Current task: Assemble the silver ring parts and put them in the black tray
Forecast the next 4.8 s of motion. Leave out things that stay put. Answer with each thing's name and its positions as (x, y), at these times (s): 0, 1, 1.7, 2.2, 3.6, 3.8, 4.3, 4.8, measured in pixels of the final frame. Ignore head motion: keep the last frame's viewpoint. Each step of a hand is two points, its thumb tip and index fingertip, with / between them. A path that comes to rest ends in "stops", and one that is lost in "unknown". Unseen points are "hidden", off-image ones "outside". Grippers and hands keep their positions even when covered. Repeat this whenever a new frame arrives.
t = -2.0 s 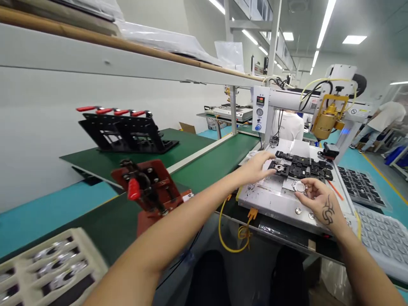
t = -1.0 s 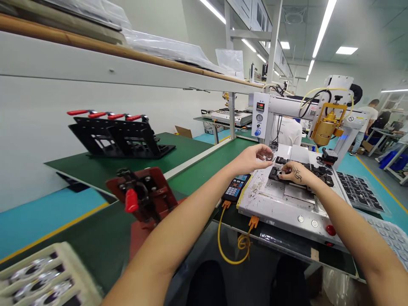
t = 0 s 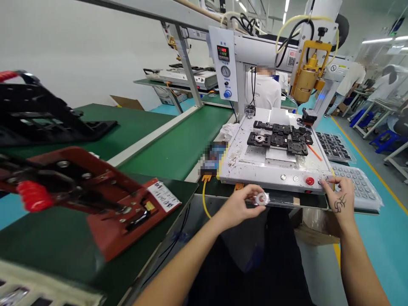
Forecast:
silver ring part: (262, 199) (282, 214) (280, 210) (273, 213) (262, 214) (260, 217) (258, 221) (258, 222)
small round white disc: hidden hidden hidden hidden (280, 213) (277, 215) (269, 218) (259, 222)
left hand: (263, 207)/(262, 194) (281, 221)/(286, 210) (280, 217)/(284, 208) (271, 219)/(276, 210) (261, 213)/(263, 205) (257, 215)/(262, 207) (254, 218)/(261, 208) (255, 220)/(262, 208)
right hand: (325, 179)/(332, 183) (290, 204)/(286, 199) (292, 220)/(288, 219) (289, 209)/(284, 208) (281, 208)/(283, 213) (279, 209)/(283, 218) (271, 212)/(276, 221) (262, 216)/(268, 224)

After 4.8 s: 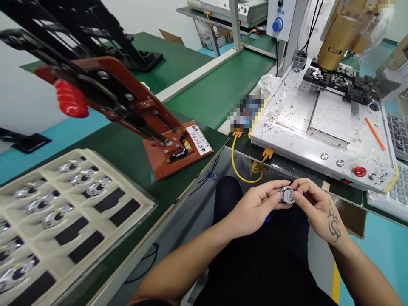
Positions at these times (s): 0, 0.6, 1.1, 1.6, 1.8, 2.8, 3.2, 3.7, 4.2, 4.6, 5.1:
silver ring part: (287, 196) (287, 196) (284, 192) (276, 189) (271, 190) (198, 142) (187, 142) (173, 148) (174, 152) stops
silver ring part with disc: (178, 154) (178, 154) (178, 154) (178, 154) (178, 154) (178, 154) (172, 150) (139, 161) (5, 216) outside (41, 244)
small round white disc: (288, 196) (288, 197) (284, 191) (276, 189) (271, 190) hidden hidden hidden hidden hidden hidden
red toggle press handle: (71, 99) (71, 99) (71, 99) (71, 99) (71, 99) outside outside outside outside hidden (68, 94)
left hand: (287, 194)/(294, 183) (290, 198)/(295, 185) (283, 199)/(287, 174) (279, 194)/(277, 188) (273, 193)/(271, 189) unknown
right hand: (294, 192)/(296, 201) (292, 193)/(296, 201) (287, 194)/(283, 190) (277, 189)/(276, 185) (272, 191)/(273, 187) (198, 152)/(198, 140) (186, 152)/(189, 140) (174, 155)/(181, 149) (124, 75)/(157, 98) unknown

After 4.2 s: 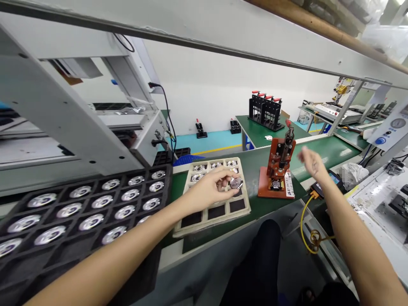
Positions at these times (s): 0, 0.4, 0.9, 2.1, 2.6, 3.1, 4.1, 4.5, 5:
silver ring part with disc: (235, 183) (237, 193) (254, 206) (39, 253) (35, 249) (35, 249) hidden hidden hidden
silver ring part: (197, 204) (197, 204) (197, 204) (197, 204) (197, 204) (197, 202) (400, 251) outside outside
red toggle press handle: (288, 124) (287, 142) (291, 157) stops
left hand: (240, 189)/(241, 181) (238, 202)/(240, 189) (250, 214)/(256, 201) (74, 250)/(84, 247) (112, 233)/(116, 232) (199, 206)/(191, 207) (382, 233)/outside (406, 211)/(407, 203) outside
right hand: (296, 149)/(293, 157) (298, 140)/(283, 144) (289, 183)/(284, 170) (273, 244)/(270, 234) (289, 251)/(287, 244) (299, 254)/(295, 247) (391, 256)/(390, 241) outside outside

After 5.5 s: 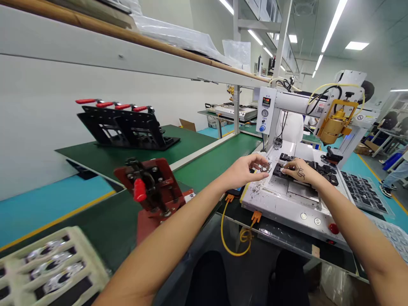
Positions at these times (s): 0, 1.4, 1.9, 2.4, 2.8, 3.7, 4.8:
silver ring part: (263, 168) (295, 258) (292, 263) (290, 246) (288, 248) (271, 257) (266, 264)
silver ring part: (284, 170) (290, 158) stops
small round white disc: hidden hidden hidden hidden hidden (290, 259) (269, 267)
left hand: (267, 176)/(266, 165) (294, 271)/(300, 255) (290, 279)/(294, 264) (288, 257)/(291, 243) (287, 257)/(290, 246) (270, 257)/(273, 247) (266, 264)/(274, 248)
right hand: (282, 171)/(284, 172) (303, 246)/(297, 239) (303, 258)/(294, 254) (305, 265)/(301, 264) (313, 253)/(311, 253) (292, 254)/(293, 260) (274, 262)/(278, 272)

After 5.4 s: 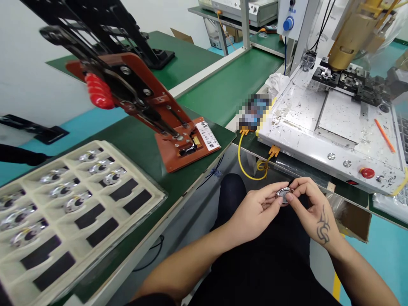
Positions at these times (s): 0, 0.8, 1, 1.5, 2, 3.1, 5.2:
silver ring part: (284, 196) (280, 182) (278, 182) (275, 184) (259, 169) (214, 139) (185, 148)
small round white disc: (284, 196) (280, 182) (278, 182) (275, 184) (260, 168) (217, 138) hidden
red toggle press handle: (99, 92) (99, 92) (99, 92) (99, 92) (86, 78) (96, 85) (96, 85)
left hand: (285, 199)/(290, 184) (279, 187)/(280, 185) (277, 186)/(279, 182) (276, 186)/(275, 185) (158, 123)/(171, 137) unknown
right hand: (289, 193)/(293, 200) (282, 182)/(280, 181) (280, 184)/(280, 182) (274, 190)/(276, 174) (262, 177)/(255, 161) (212, 147)/(215, 136) unknown

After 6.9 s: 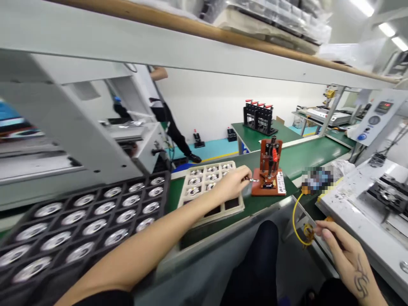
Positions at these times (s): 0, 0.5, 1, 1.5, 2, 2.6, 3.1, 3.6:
silver ring part: hidden (406, 194) (389, 185) (397, 174) (377, 179) (360, 216) (358, 281) (359, 276)
silver ring part: (252, 179) (345, 216) outside outside (383, 191) (390, 191) stops
left hand: (247, 180)/(250, 182) (340, 218)/(341, 222) (384, 195)/(390, 184) (396, 188)/(395, 179) (371, 187)/(373, 177) (350, 229)/(353, 213) (346, 292)/(357, 284) (347, 286)/(359, 278)
right hand: (321, 231)/(314, 225) (333, 223)/(336, 208) outside outside (377, 193)/(380, 193) outside outside (380, 286)/(366, 267)

